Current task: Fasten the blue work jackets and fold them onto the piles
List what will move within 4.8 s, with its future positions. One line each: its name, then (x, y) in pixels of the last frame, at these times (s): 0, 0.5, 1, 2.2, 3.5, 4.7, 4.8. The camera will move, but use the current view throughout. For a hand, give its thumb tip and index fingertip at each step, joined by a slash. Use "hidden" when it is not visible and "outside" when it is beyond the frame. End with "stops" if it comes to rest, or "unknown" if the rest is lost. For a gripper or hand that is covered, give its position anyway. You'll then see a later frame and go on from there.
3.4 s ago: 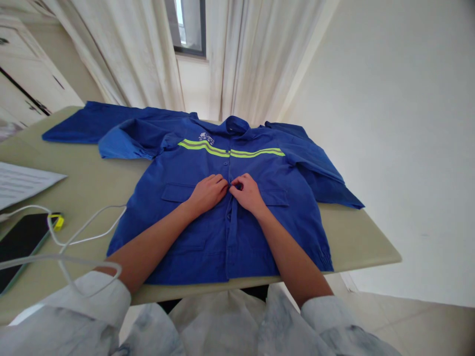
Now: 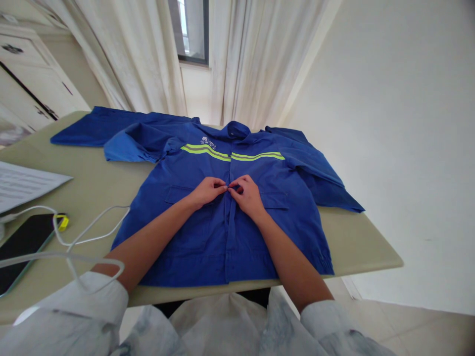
blue work jacket with yellow reflective stripes: (230, 196) (230, 195) (231, 196) (232, 211) (233, 208) stops

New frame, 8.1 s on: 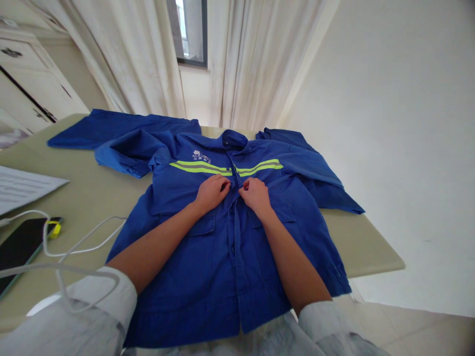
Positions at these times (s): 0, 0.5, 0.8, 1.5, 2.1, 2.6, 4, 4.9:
right hand: (243, 188)/(243, 187) (240, 188)/(239, 186) (237, 189)/(235, 187) (235, 187)/(234, 185) (235, 186)/(231, 183) (232, 184)/(228, 182) (232, 187)/(230, 186) (234, 183)/(238, 179)

